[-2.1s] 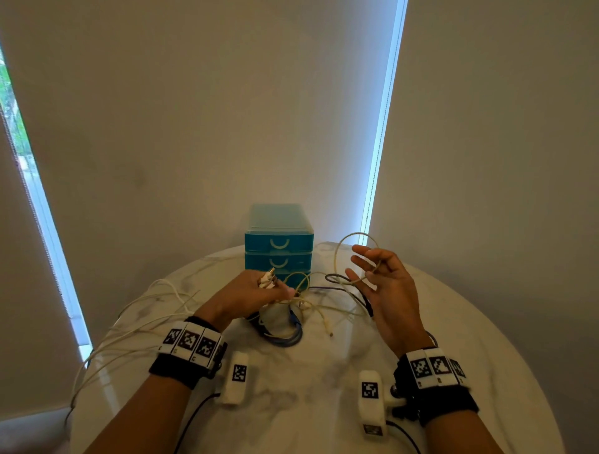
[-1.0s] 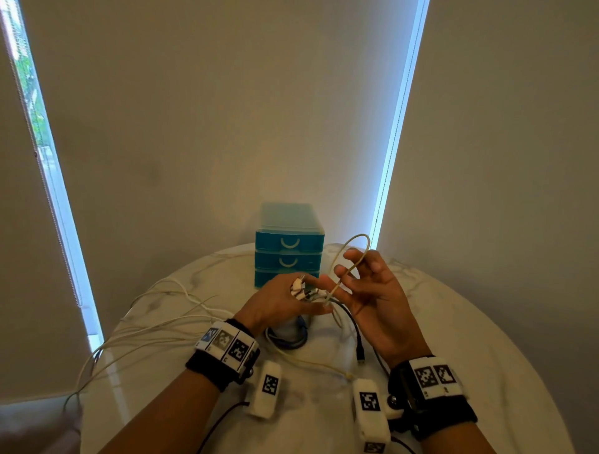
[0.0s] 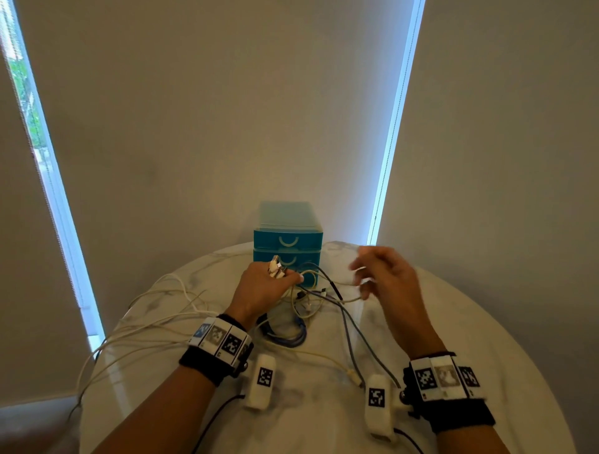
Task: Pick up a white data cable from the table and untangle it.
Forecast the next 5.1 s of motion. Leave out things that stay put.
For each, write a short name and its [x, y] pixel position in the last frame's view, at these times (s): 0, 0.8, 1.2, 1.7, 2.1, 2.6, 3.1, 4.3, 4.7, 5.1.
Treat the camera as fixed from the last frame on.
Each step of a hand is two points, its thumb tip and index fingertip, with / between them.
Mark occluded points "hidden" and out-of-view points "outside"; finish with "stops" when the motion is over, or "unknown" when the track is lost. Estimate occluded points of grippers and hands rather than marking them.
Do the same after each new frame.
bundle of white data cables: [276, 268] [268, 266] [277, 265] [273, 264] [262, 249] [276, 268] [278, 281] [284, 270] [292, 280] [294, 278]
white data cable: [348, 295] [370, 254] [375, 238] [328, 242] [322, 207] [388, 253] [373, 249] [363, 303] [363, 290] [355, 293]
black data cable: [328, 300] [327, 309] [323, 324] [323, 324] [323, 324] [323, 316] [328, 312] [318, 315] stops
left hand: [301, 275]/[296, 280] [293, 277]/[287, 282] [302, 289]/[297, 262] [302, 257]/[295, 264] [285, 234]/[288, 253] [301, 262]/[303, 254] [303, 279]/[302, 289] [309, 267]/[317, 271] [322, 281]/[323, 278] [324, 282]/[326, 282]
right hand: [367, 253]/[360, 256] [399, 265]/[399, 251] [408, 255]/[410, 244] [359, 266]/[363, 245] [313, 292]/[312, 275] [347, 258]/[340, 261] [388, 253]/[382, 250] [327, 302]/[325, 305] [354, 264]/[339, 263] [348, 262]/[332, 266]

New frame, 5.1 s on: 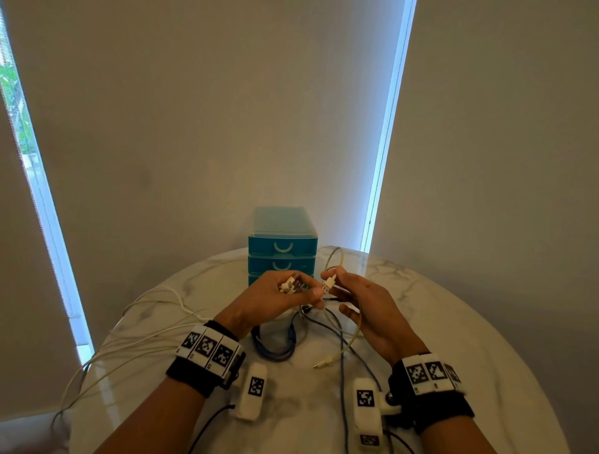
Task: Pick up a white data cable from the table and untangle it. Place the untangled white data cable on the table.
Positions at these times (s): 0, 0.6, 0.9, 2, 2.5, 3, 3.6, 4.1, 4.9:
bundle of white data cables: [289, 285] [281, 276] [287, 262] [227, 250] [230, 248] [252, 257] [197, 249] [237, 249] [253, 258]
white data cable: [351, 300] [339, 271] [328, 296] [391, 219] [308, 253] [311, 252] [260, 247] [191, 264] [213, 260]
left hand: [320, 289]/[322, 288] [305, 282]/[299, 296] [283, 234]/[308, 261] [219, 225]/[230, 245] [257, 252]/[249, 253] [280, 265]/[274, 258] [220, 249]/[219, 247] [258, 245]/[259, 243] [278, 253]/[274, 254]
right hand: [344, 268]/[327, 272] [319, 293]/[320, 281] [309, 284]/[311, 284] [488, 221]/[445, 209] [285, 190]/[274, 188] [320, 230]/[293, 253] [266, 246]/[270, 233] [267, 306]/[251, 286] [349, 348]/[335, 342]

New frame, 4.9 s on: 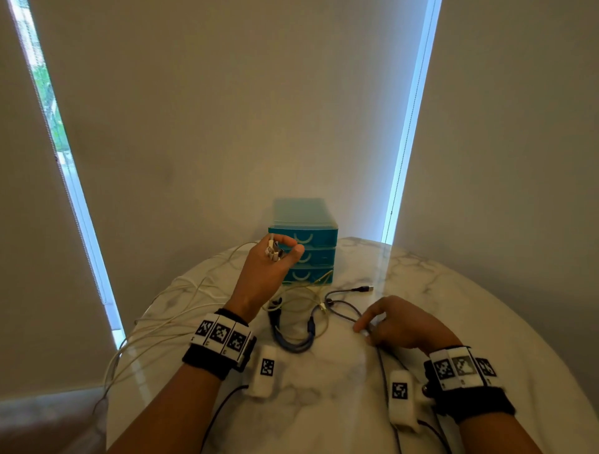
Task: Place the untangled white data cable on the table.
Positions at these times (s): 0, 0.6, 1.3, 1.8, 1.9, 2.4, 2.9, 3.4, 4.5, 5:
bundle of white data cables: [273, 249] [296, 263] [314, 289] [321, 297] [322, 297] [314, 281] [312, 296] [313, 282] [295, 275] [306, 275]
white data cable: [234, 251] [250, 244] [250, 245] [249, 246] stops
black data cable: [342, 315] [356, 287] [350, 309] [350, 317] [347, 317] [332, 323] [414, 328] [365, 269] [400, 249] [375, 258]
left hand: [298, 244]/[293, 244] [321, 250]/[329, 263] [349, 302]/[345, 301] [351, 314]/[344, 317] [351, 316]/[344, 320] [346, 290]/[342, 295] [344, 317]/[340, 305] [346, 283]/[343, 288] [322, 277]/[312, 289] [340, 278]/[338, 287]
right hand: [370, 340]/[356, 333] [356, 287]/[353, 272] [386, 266]/[372, 256] [448, 256]/[405, 268] [438, 245]/[414, 266] [343, 309]/[344, 326] [441, 272]/[440, 270] [404, 265]/[393, 256] [439, 258]/[426, 243] [406, 254]/[388, 239]

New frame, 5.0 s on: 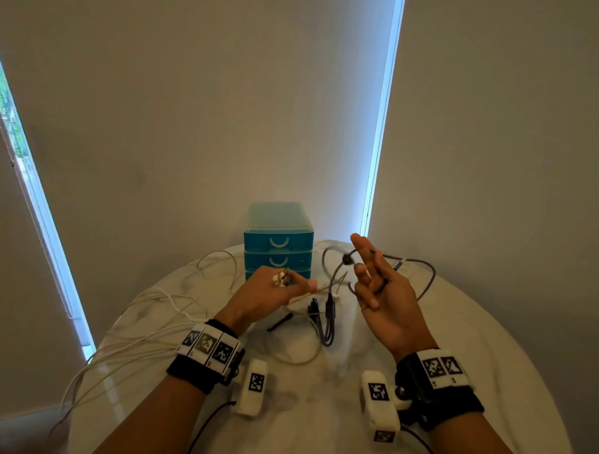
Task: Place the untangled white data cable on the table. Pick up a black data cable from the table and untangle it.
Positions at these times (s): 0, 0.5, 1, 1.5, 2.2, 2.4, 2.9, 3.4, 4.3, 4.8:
bundle of white data cables: [281, 279] [292, 289] [267, 266] [265, 268] [206, 244] [211, 245] [255, 261] [262, 264] [247, 257] [267, 278]
black data cable: [348, 259] [339, 255] [326, 273] [376, 274] [184, 144] [142, 275] [159, 315] [145, 326] [144, 323] [138, 331]
white data cable with black tie: [304, 332] [304, 332] [304, 332] [304, 332] [304, 332] [304, 332] [304, 332] [304, 332] [304, 332] [303, 306]
left hand: [315, 280]/[313, 289] [330, 299]/[324, 299] [300, 257]/[302, 263] [296, 266]/[295, 274] [228, 227]/[227, 246] [232, 230]/[229, 251] [278, 238]/[282, 269] [295, 267]/[288, 267] [271, 247]/[267, 263] [293, 273]/[290, 290]
right hand: [378, 255]/[361, 241] [368, 253]/[351, 239] [311, 281]/[311, 298] [400, 254]/[385, 264] [248, 181]/[233, 212] [302, 192]/[273, 223] [303, 268]/[298, 291] [289, 289]/[280, 296] [337, 280]/[334, 273] [351, 262]/[347, 253]

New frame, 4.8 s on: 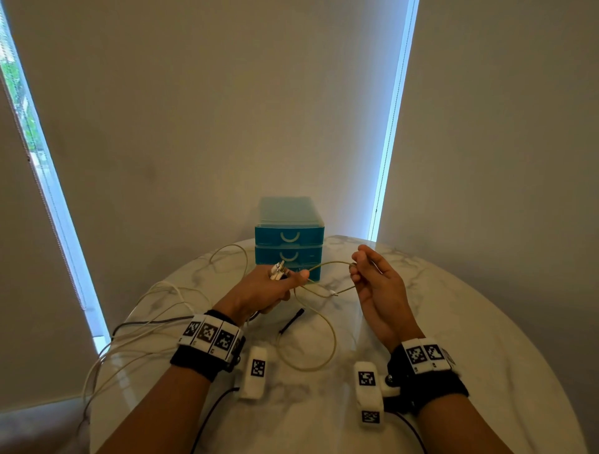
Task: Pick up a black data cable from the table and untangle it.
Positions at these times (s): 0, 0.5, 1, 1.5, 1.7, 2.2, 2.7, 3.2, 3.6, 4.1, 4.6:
bundle of white data cables: [279, 271] [273, 260] [297, 282] [294, 281] [261, 252] [246, 249] [247, 248] [278, 263] [257, 253] [266, 255] [200, 239]
black data cable: [154, 322] [158, 317] [163, 315] [161, 320] [157, 320] [152, 324] [153, 323] [159, 316] [151, 321] [149, 321] [143, 316]
white data cable with black tie: [318, 300] [312, 291] [317, 308] [330, 287] [309, 264] [311, 273] [303, 269] [331, 265] [319, 258] [293, 292] [459, 220]
left hand: [305, 267]/[301, 284] [295, 249]/[296, 265] [319, 287]/[318, 295] [317, 287]/[319, 293] [283, 239]/[293, 243] [263, 234]/[272, 244] [264, 233]/[273, 242] [310, 269]/[311, 255] [282, 242]/[284, 262] [291, 246]/[297, 265] [214, 209]/[231, 230]
right hand: [363, 257]/[358, 247] [335, 271]/[320, 292] [334, 270]/[321, 306] [400, 260]/[380, 254] [420, 259]/[396, 253] [381, 250]/[367, 260] [324, 269]/[313, 294] [359, 256]/[342, 267] [349, 249]/[347, 266] [290, 297]/[294, 297] [461, 238]/[450, 229]

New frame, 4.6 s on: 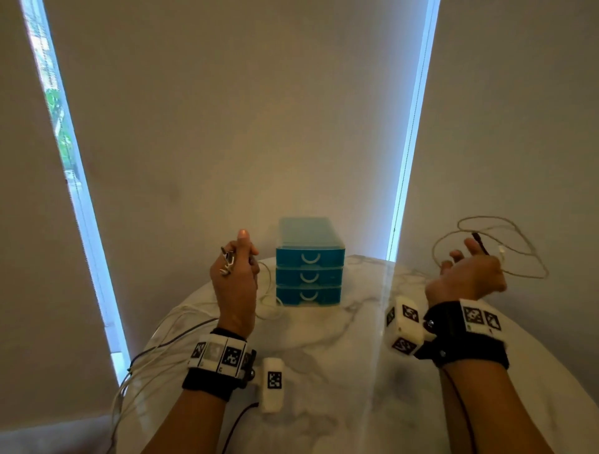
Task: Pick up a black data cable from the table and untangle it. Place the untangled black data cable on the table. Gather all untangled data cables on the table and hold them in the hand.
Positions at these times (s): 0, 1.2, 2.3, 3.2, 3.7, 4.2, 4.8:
bundle of white data cables: [228, 262] [273, 278] [342, 298] [342, 322] [326, 335] [308, 343] [350, 329]
black data cable: [173, 339] [173, 347] hidden [327, 318] [296, 335] [278, 344] [345, 324]
white data cable with black tie: [491, 245] [292, 300] hidden hidden hidden hidden hidden
left hand: [242, 232]/[258, 254] [258, 240]/[285, 267] [364, 312]/[353, 266] [276, 346]/[261, 340] [215, 316]/[195, 316] [131, 320]/[135, 302] [343, 357]/[330, 355]
right hand: [492, 263]/[478, 252] [295, 321]/[283, 317] [317, 302]/[296, 312] [401, 281]/[402, 311] [418, 278]/[422, 312] [405, 279]/[410, 313] [391, 277]/[397, 310]

